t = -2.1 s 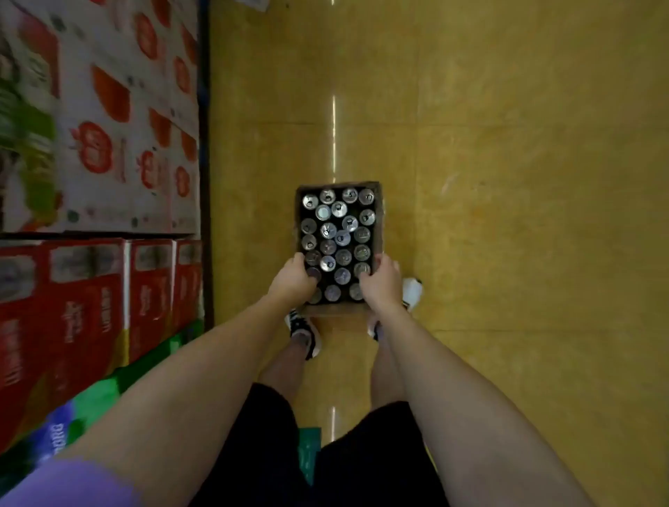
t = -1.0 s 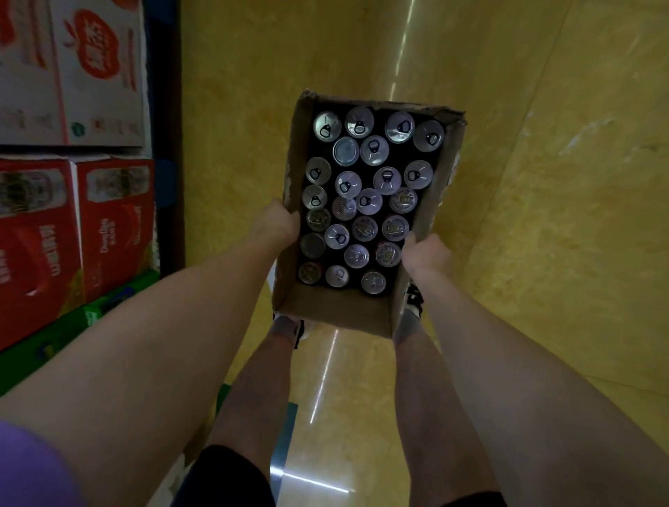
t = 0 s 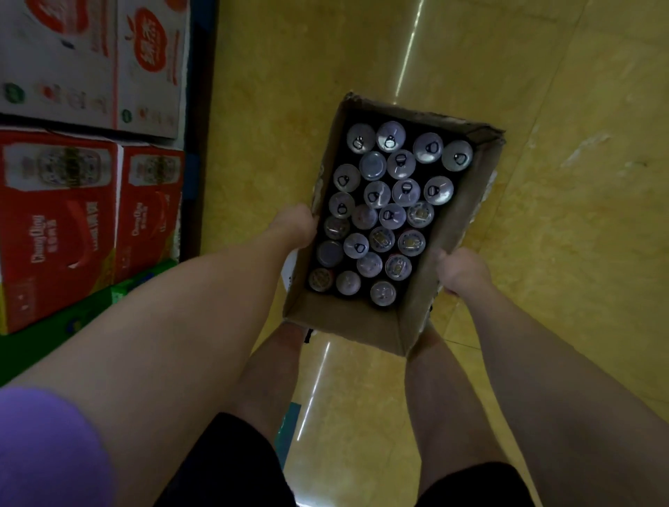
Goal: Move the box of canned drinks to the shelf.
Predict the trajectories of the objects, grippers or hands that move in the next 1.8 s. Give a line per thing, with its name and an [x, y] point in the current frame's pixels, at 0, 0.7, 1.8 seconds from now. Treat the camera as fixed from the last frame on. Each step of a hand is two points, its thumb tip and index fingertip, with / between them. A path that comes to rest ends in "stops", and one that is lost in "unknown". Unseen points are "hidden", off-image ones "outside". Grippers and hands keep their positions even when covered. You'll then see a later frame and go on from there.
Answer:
open cardboard box of cans: [385, 222] [355, 354] hidden
left hand: [311, 214]/[299, 225] [188, 320]/[171, 332] unknown
right hand: [441, 250]/[448, 271] [545, 415]/[540, 466] unknown

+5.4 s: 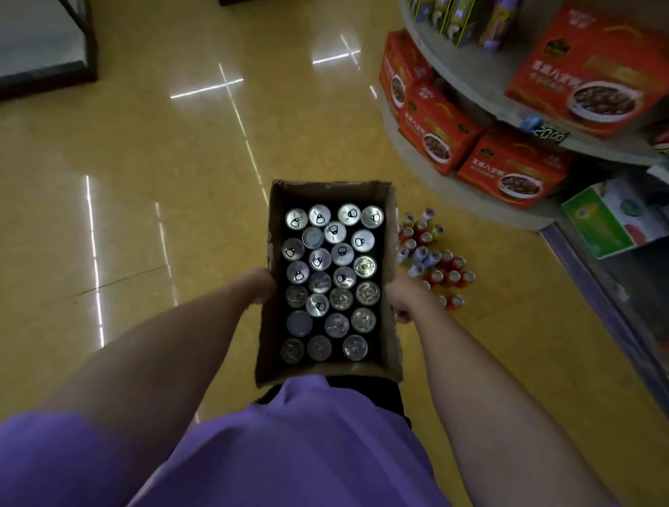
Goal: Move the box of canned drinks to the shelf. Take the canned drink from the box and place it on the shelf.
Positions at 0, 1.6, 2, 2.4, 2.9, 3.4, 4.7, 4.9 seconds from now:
open cardboard box of cans: [330, 284] [321, 89] [346, 77] [367, 67] [367, 99] [368, 154] stops
left hand: [273, 287]/[270, 290] [289, 75]/[279, 81] unknown
right hand: [398, 305]/[390, 305] [353, 115]/[349, 115] unknown

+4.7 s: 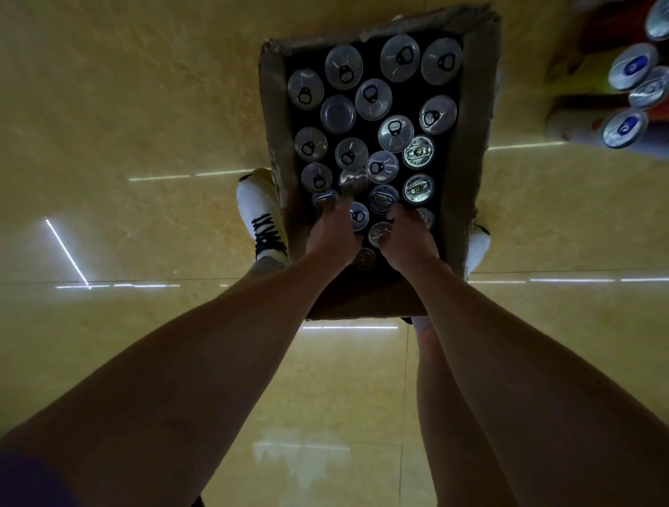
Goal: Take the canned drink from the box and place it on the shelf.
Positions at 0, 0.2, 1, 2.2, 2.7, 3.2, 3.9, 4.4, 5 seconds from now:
left hand: [357, 236]/[352, 196] [369, 229]/[354, 182] [362, 272]/[352, 223] unknown
right hand: [382, 237]/[391, 211] [370, 235]/[382, 208] [389, 264]/[391, 210] unknown

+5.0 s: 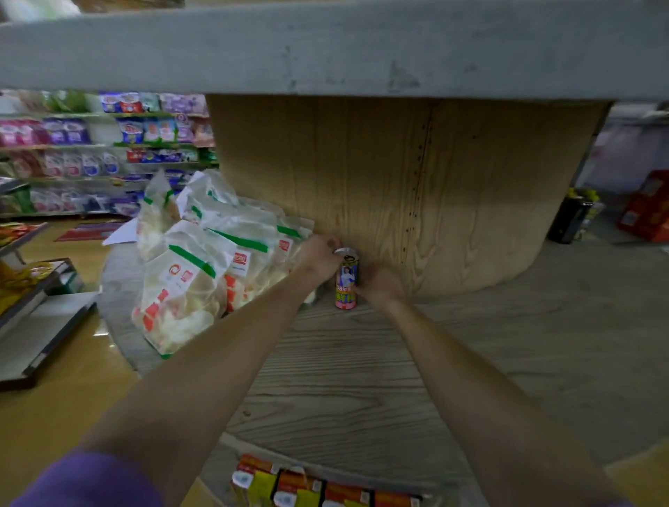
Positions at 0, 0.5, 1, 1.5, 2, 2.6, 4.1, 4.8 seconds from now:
left hand: [342, 254]/[340, 248] [446, 329]/[449, 325] outside outside outside outside outside outside
right hand: [349, 284]/[356, 285] [473, 365]/[474, 351] outside outside outside outside outside outside

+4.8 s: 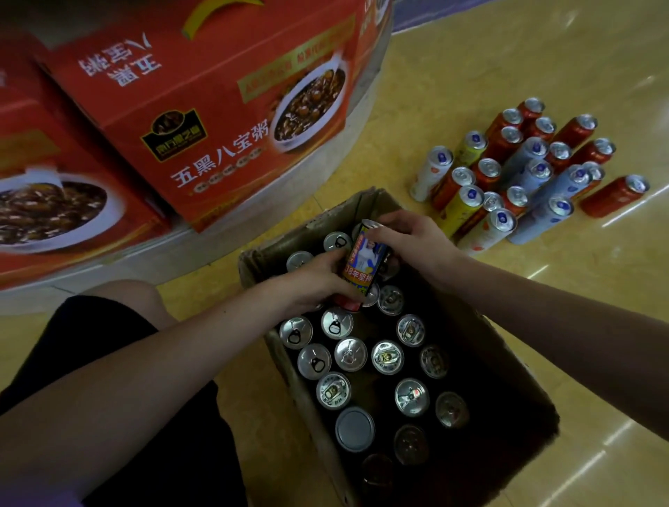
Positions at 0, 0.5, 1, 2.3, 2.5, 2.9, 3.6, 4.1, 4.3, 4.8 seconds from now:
slim can with colorful black label: [362, 263] [343, 286] [352, 354] hidden hidden hidden hidden hidden hidden hidden
left hand: [363, 302]/[367, 263] [366, 310]/[357, 284] [403, 404]/[368, 364] unknown
right hand: [363, 230]/[372, 225] [325, 237]/[356, 249] [321, 263]/[343, 304] unknown

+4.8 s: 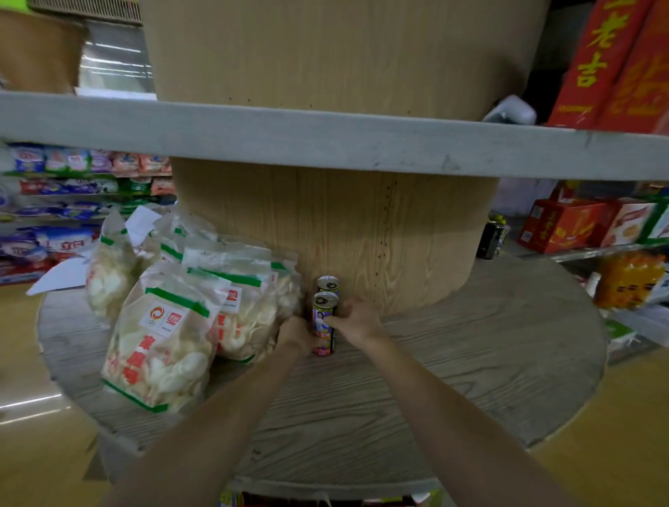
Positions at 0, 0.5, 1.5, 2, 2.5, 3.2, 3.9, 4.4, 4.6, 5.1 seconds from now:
slim can with colorful black label: [324, 324] [341, 327] hidden hidden hidden hidden hidden hidden hidden hidden
left hand: [329, 337]/[316, 331] [443, 380]/[452, 379] outside outside outside outside outside outside outside outside
right hand: [324, 319]/[337, 320] [474, 382]/[476, 374] outside outside outside outside outside outside outside outside

